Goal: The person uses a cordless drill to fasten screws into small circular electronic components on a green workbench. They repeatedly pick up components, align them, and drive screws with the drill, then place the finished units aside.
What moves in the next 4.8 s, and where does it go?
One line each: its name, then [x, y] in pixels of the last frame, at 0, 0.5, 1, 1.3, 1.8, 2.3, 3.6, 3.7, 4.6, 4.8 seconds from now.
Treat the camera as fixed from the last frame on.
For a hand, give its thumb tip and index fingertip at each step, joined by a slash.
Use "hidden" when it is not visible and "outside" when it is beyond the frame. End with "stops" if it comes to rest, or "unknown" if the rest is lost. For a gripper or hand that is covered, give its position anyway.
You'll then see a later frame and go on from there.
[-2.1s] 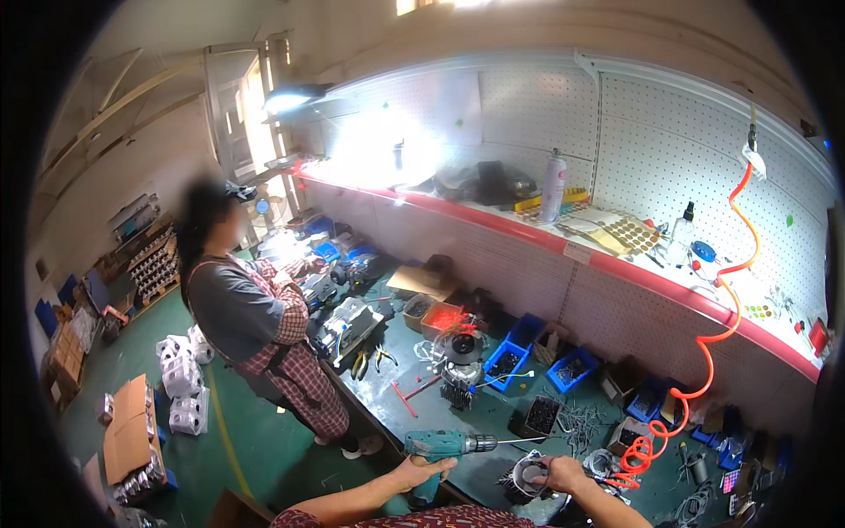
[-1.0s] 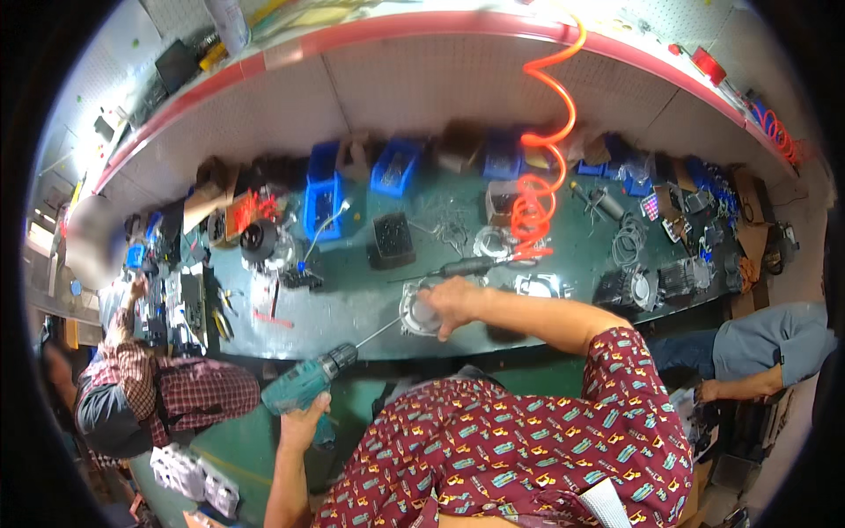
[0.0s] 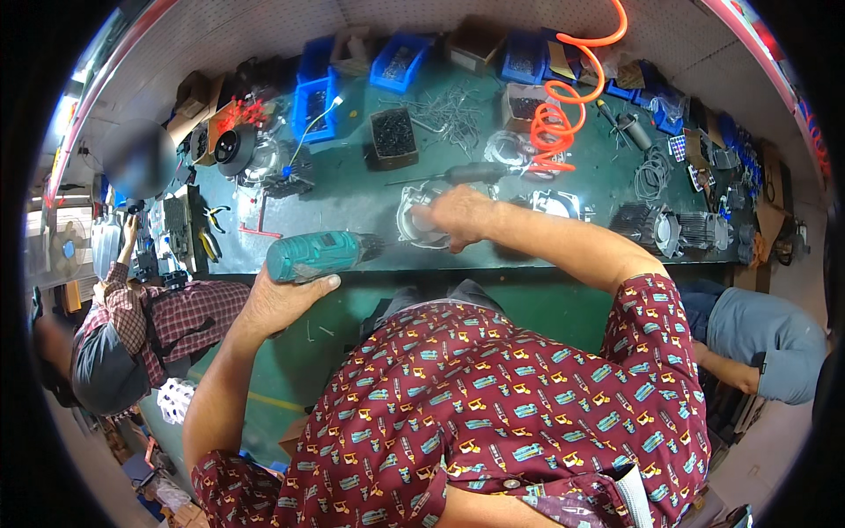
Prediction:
teal cordless drill: [317, 255] [361, 258] [398, 231] [404, 228] [323, 256] [316, 278] [332, 283] [336, 287] [337, 209] [348, 200]
left hand: [335, 284]/[332, 259] [356, 292]/[343, 268] [389, 268]/[375, 252] [394, 271]/[379, 254] [343, 284]/[332, 259] [349, 289]/[342, 273] [341, 302]/[328, 281] [342, 303]/[330, 285] [344, 241]/[334, 216] [346, 233]/[343, 207]
right hand: [458, 249]/[421, 209] [455, 253]/[425, 219] [455, 245]/[427, 210] [456, 242]/[426, 206] [454, 187]/[445, 184] [448, 171]/[444, 169] [441, 200]/[452, 181] [442, 203]/[450, 187] [444, 207]/[443, 198] [443, 207]/[442, 197]

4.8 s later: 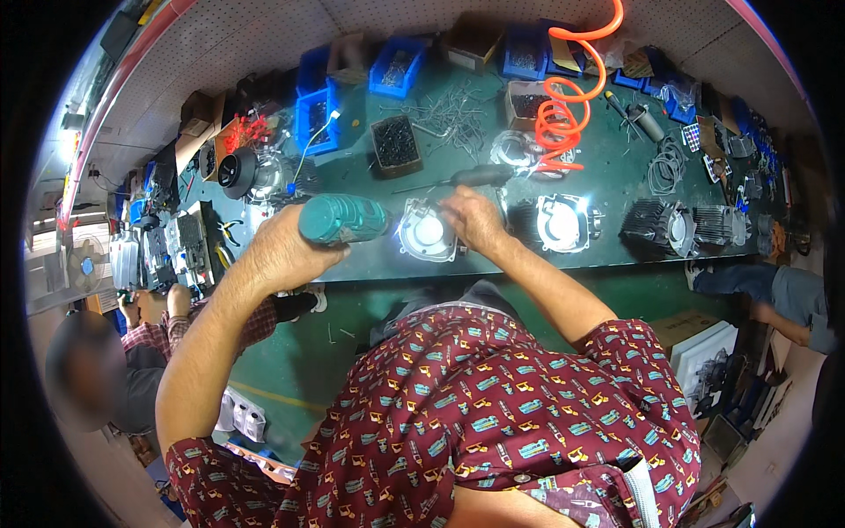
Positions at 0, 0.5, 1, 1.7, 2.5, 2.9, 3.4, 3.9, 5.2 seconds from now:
teal cordless drill: [343, 220] [340, 234] [335, 278] [314, 292] [375, 281] [396, 272] [365, 270] [330, 276] [439, 249]
left hand: [343, 254]/[340, 227] [346, 264]/[335, 237] [361, 300]/[358, 288] [342, 311]/[342, 299] [381, 309]/[374, 284] [385, 299]/[381, 277] [382, 301]/[379, 281] [354, 304]/[350, 282] [462, 277]/[451, 258]
right hand: [447, 216]/[445, 205] [470, 190]/[463, 182] [485, 201]/[476, 204] [472, 224]/[457, 220] [452, 218]/[456, 203] [442, 219]/[445, 208] [452, 207]/[456, 195] [480, 216]/[478, 206] [578, 203]/[576, 188]

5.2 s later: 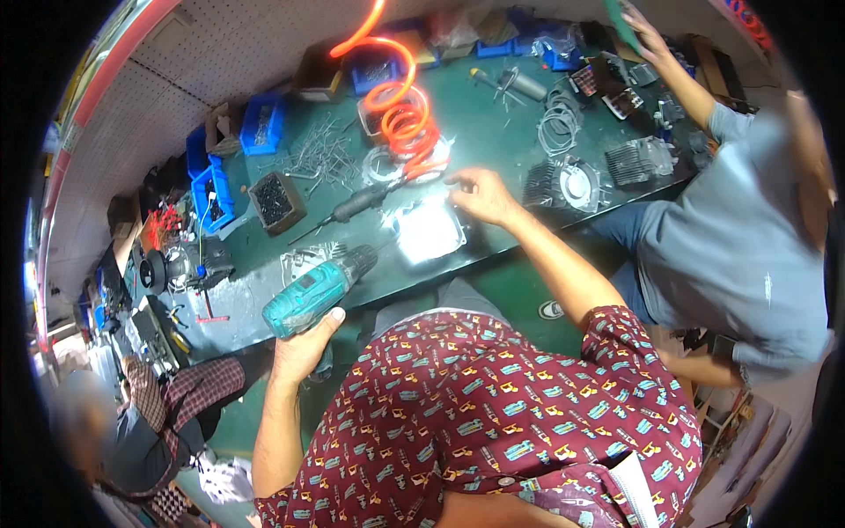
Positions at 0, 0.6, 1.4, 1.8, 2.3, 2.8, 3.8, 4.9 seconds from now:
teal cordless drill: [312, 294] [323, 316] [339, 284] [336, 286] [340, 280] [359, 268] [398, 200] [342, 325]
left hand: [337, 314]/[328, 298] [351, 331]/[339, 310] [364, 302]/[354, 275] [362, 303]/[352, 277] [368, 297]/[358, 269] [376, 288]/[365, 273] [403, 242]/[390, 216] [373, 340]/[361, 321]
right hand: [452, 198]/[450, 182] [448, 257]/[434, 225] [440, 234]/[441, 192] [434, 248]/[434, 202] [434, 240]/[435, 200] [436, 241]/[430, 201] [425, 239]/[416, 202] [480, 198]/[469, 194]

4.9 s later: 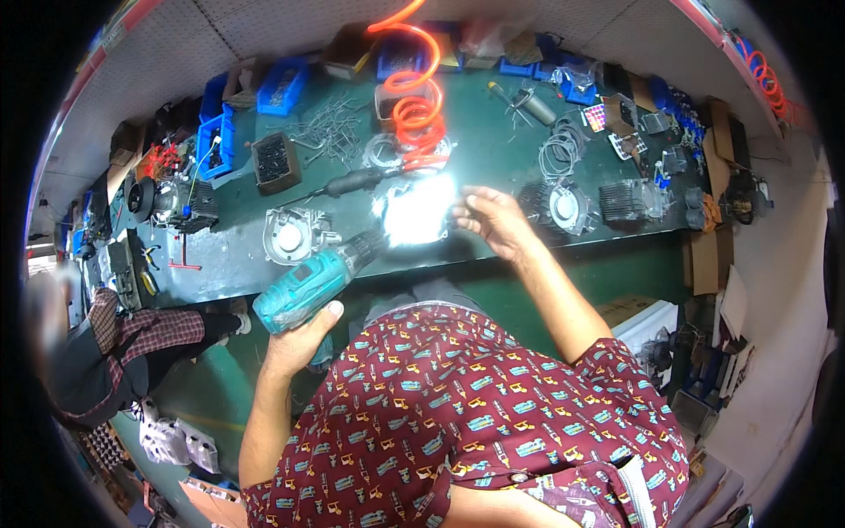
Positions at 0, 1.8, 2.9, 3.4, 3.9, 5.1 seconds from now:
teal cordless drill: [309, 288] [349, 298] [390, 278] [343, 309] [353, 304] [348, 318]
left hand: [336, 309]/[328, 289] [379, 317]/[363, 289] [405, 307]/[386, 294] [383, 315]/[366, 296] [391, 316]/[381, 301] [377, 323]/[363, 314]
right hand: [471, 197]/[461, 192] [445, 241]/[405, 219] [442, 241]/[406, 222] [436, 185]/[422, 180] [426, 175]/[421, 179] [418, 201]/[414, 180]

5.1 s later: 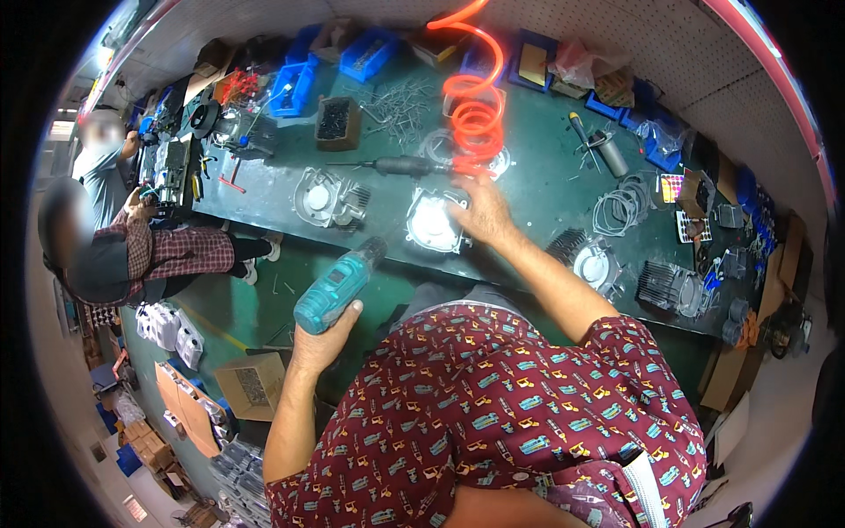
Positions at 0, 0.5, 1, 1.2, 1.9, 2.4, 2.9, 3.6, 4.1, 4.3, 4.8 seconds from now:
teal cordless drill: [335, 290] [349, 225] [357, 211] [346, 216] [343, 271] [328, 279] [350, 291] [427, 263] [407, 257] [358, 265] [370, 275]
left hand: [358, 306]/[351, 292] [353, 258]/[349, 233] [357, 245]/[363, 214] [351, 254]/[357, 216] [369, 295]/[367, 286] [359, 304]/[357, 288] [370, 314]/[364, 293] [415, 290]/[407, 269] [416, 292]/[416, 262] [380, 295]/[382, 267] [390, 308]/[378, 280]
right hand: [452, 207]/[456, 185] [453, 211]/[446, 194] [451, 208]/[443, 192] [462, 193]/[456, 179] [488, 198]/[480, 199] [483, 206]/[478, 215] [461, 214]/[469, 193] [462, 212]/[470, 199] [456, 215]/[463, 203] [439, 221]/[450, 207] [520, 240]/[515, 234]

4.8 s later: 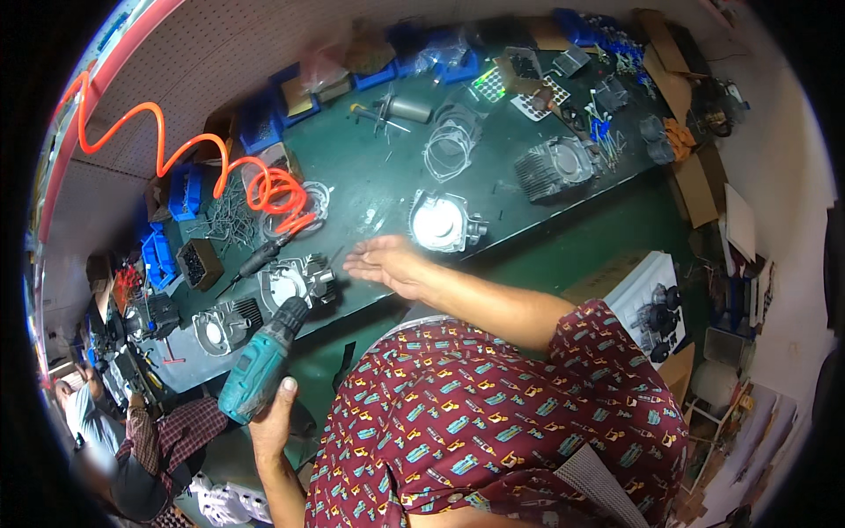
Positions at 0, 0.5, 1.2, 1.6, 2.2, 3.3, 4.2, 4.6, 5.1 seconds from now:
teal cordless drill: [260, 368] [299, 355] [327, 336] [344, 305] [389, 206] [391, 208] [356, 321] [342, 354] [347, 388]
finned metal motor housing: [442, 222] [442, 222] [442, 222] [433, 229] [429, 235] [416, 232] [442, 227] stops
left hand: [288, 384]/[273, 366] [328, 375]/[321, 359] [363, 353]/[352, 337] [379, 322]/[364, 304] [406, 241]/[404, 209] [414, 242]/[416, 202] [402, 323]/[376, 314] [378, 356]/[355, 344] [379, 386]/[355, 381]
right hand: [362, 251]/[354, 250] [431, 264]/[426, 260] [463, 225]/[450, 238] [449, 215]/[442, 184] [448, 222]/[428, 196] [431, 229]/[417, 203] [430, 199]/[416, 186] [367, 128]/[363, 129] [353, 126]/[348, 123]

